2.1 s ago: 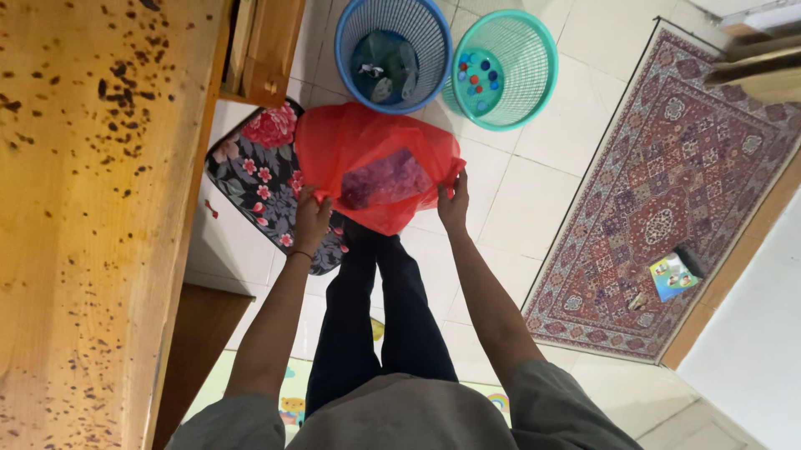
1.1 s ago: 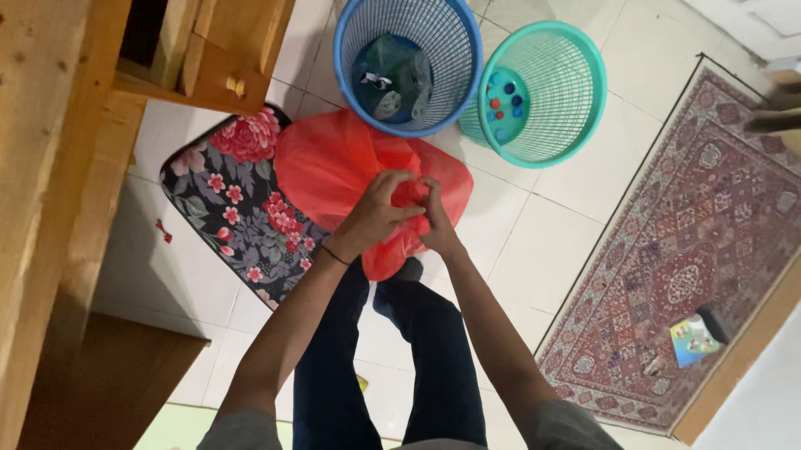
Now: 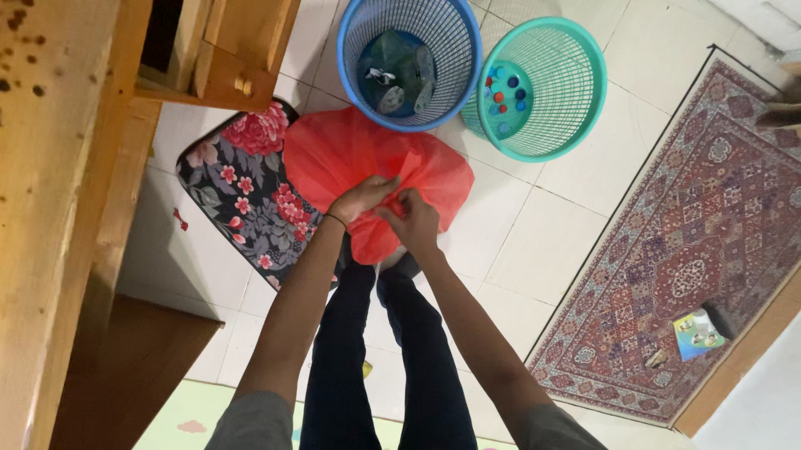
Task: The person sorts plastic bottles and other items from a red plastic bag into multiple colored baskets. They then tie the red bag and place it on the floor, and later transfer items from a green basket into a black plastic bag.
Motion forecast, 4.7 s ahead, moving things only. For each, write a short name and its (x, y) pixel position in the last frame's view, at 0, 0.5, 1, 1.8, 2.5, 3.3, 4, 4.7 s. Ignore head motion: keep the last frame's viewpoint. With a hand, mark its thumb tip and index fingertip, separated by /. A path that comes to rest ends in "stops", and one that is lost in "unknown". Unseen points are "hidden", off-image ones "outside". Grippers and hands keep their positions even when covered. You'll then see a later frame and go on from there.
red plastic bag: (378, 175) (380, 177) (387, 210) outside outside hidden hidden outside
left hand: (397, 178)/(386, 200) (343, 159)/(331, 168) (383, 232)/(355, 235) outside unknown
right hand: (378, 213)/(400, 204) (421, 216)/(423, 208) (481, 264)/(478, 267) outside unknown

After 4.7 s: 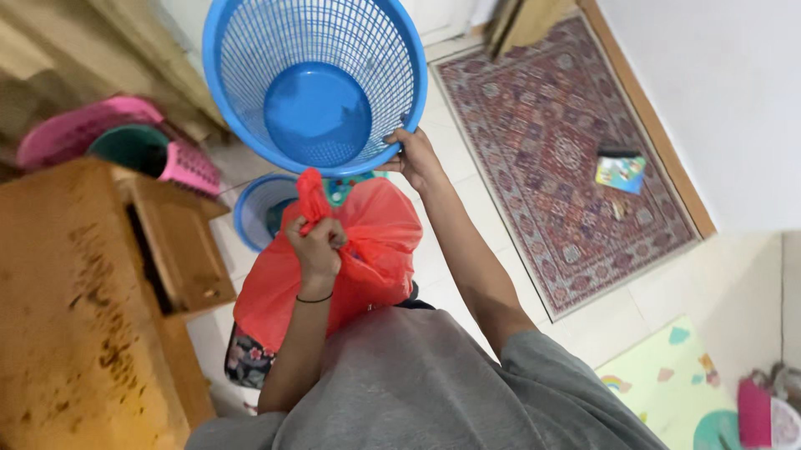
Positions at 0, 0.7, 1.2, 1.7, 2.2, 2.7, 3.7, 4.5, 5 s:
red plastic bag: (332, 260) (437, 147) (464, 73) (554, 18) outside outside (604, 18) (616, 5) (687, 0)
empty blue mesh basket: (315, 85) (513, 4) outside outside outside outside outside outside outside
left hand: (329, 220)/(322, 231) (421, 116)/(411, 114) (473, 48)/(462, 46) outside outside outside (597, 25)/(595, 21) outside outside
right hand: (389, 137)/(387, 127) (522, 100)/(518, 101) (567, 68)/(563, 66) (641, 33)/(642, 34) (666, 22)/(664, 24) (675, 12)/(673, 15) (619, 63)/(622, 67) (618, 55)/(600, 70) (708, 71)/(689, 80)

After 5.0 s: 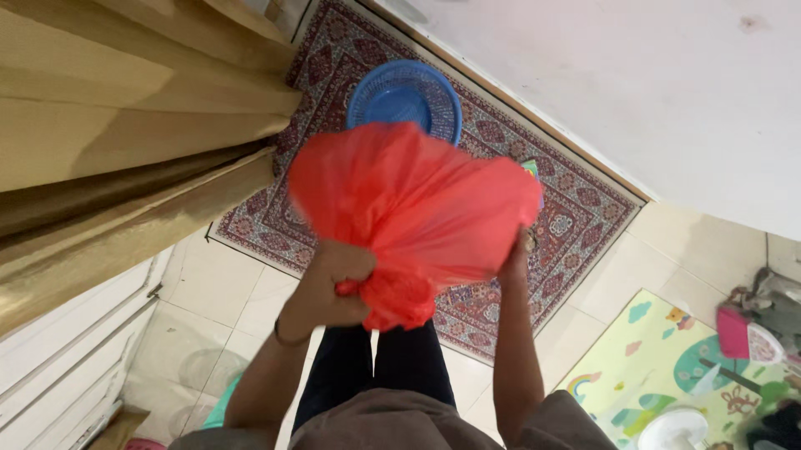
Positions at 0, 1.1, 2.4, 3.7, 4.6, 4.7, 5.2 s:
red plastic bag: (411, 215) (421, 124) (415, 137) (359, 224) (359, 224) (359, 224) hidden
left hand: (358, 298)/(337, 278) (383, 154)/(369, 140) (382, 179)/(376, 160) (272, 312)/(277, 301) outside outside outside
right hand: (520, 230)/(508, 212) (436, 167)/(438, 150) (431, 183)/(449, 153) (349, 251)/(338, 217) outside outside outside

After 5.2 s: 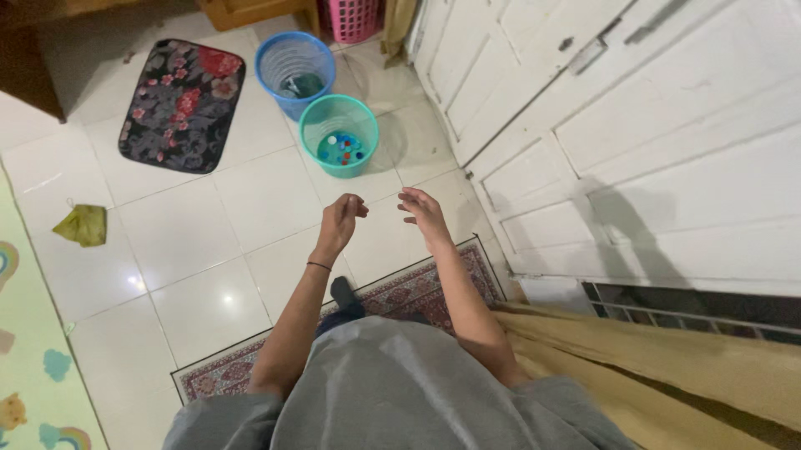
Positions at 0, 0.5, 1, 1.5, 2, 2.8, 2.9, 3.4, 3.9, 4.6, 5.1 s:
left hand: (354, 198)/(361, 204) (276, 153)/(273, 153) (224, 68)/(228, 71) (163, 33)/(164, 31) outside outside outside outside outside outside outside
right hand: (407, 201)/(404, 189) (319, 137)/(314, 127) (272, 34)/(266, 33) outside outside outside outside outside outside outside outside

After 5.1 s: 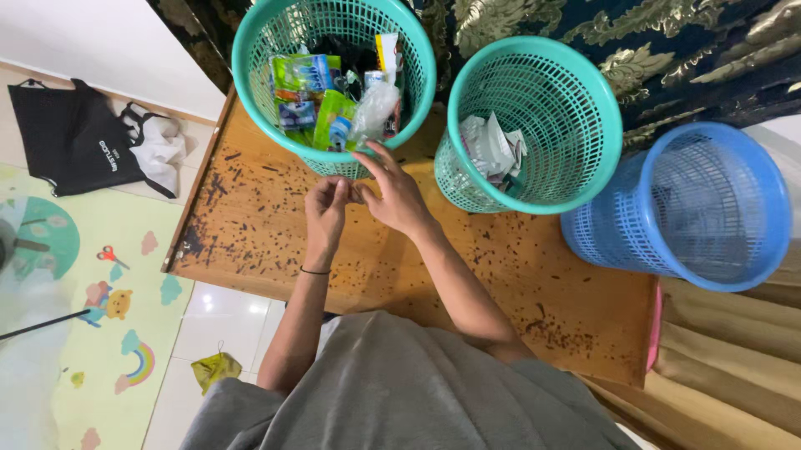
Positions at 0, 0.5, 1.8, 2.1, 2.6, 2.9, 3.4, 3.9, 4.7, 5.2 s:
green mesh basket with colorful wrappers: (333, 80) (348, 92) (364, 204) (361, 204) (349, 215) stops
black plastic bag: (348, 55) (348, 55) (383, 182) (384, 181) (365, 158) (368, 159) (362, 148) (353, 173) (439, 160) (428, 171)
left hand: (343, 182)/(352, 186) (317, 181)/(326, 185) (367, 183)/(384, 163) (361, 178)/(372, 170) (327, 148)/(342, 137) (315, 141)/(335, 132) (318, 141)/(309, 135) (337, 229)/(354, 230) (358, 214)/(351, 161) (300, 152)/(307, 152)
right hand: (361, 188)/(355, 153) (351, 182)/(350, 167) (430, 286)/(410, 268) (431, 281)/(422, 264) (421, 247)/(428, 215) (372, 252)/(385, 203) (388, 259)/(392, 203) (387, 232)/(386, 197) (440, 194)/(448, 168) (475, 200)/(484, 172)

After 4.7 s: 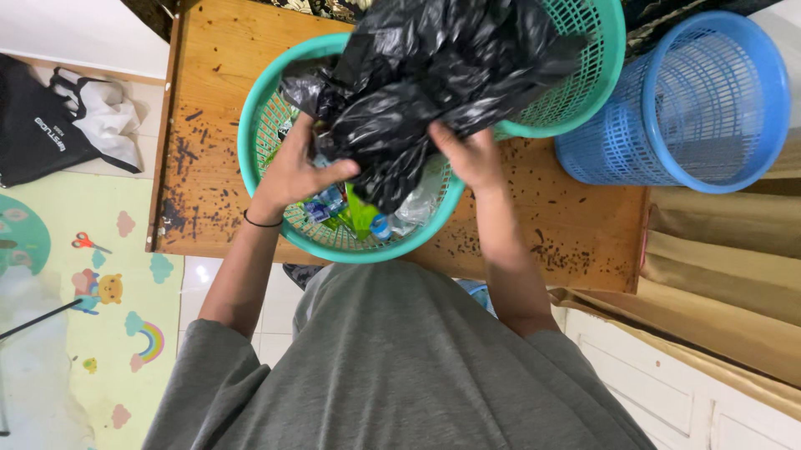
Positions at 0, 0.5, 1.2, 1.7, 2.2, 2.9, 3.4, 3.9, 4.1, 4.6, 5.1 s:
green mesh basket with colorful wrappers: (350, 162) (350, 162) (350, 162) (350, 162) (350, 162) (350, 162) (350, 162) (416, 223) (453, 227) (475, 226) (475, 226)
black plastic bag: (432, 87) (420, 103) (407, 114) (400, 121) (414, 111) (307, 104) (291, 99) (314, 117) (328, 124) (279, 120) (304, 131)
left hand: (352, 161)/(334, 101) (273, 97)/(280, 96) (256, 117)/(263, 82) (312, 148)/(284, 72) (318, 155)/(300, 70) (183, 75)/(243, 65) (122, 75)/(174, 43) (164, 110)/(218, 74) (190, 125)/(240, 90) (186, 127)/(212, 113) (223, 131)/(248, 129)
right hand: (437, 127)/(442, 96) (474, 129)/(481, 96) (484, 138)/(494, 99) (467, 170)/(484, 109) (448, 107)/(496, 45) (336, 144)/(318, 112) (452, 169)/(485, 138) (499, 232)/(522, 195) (532, 256)/(554, 228) (461, 243)/(473, 198) (441, 229)/(437, 211)

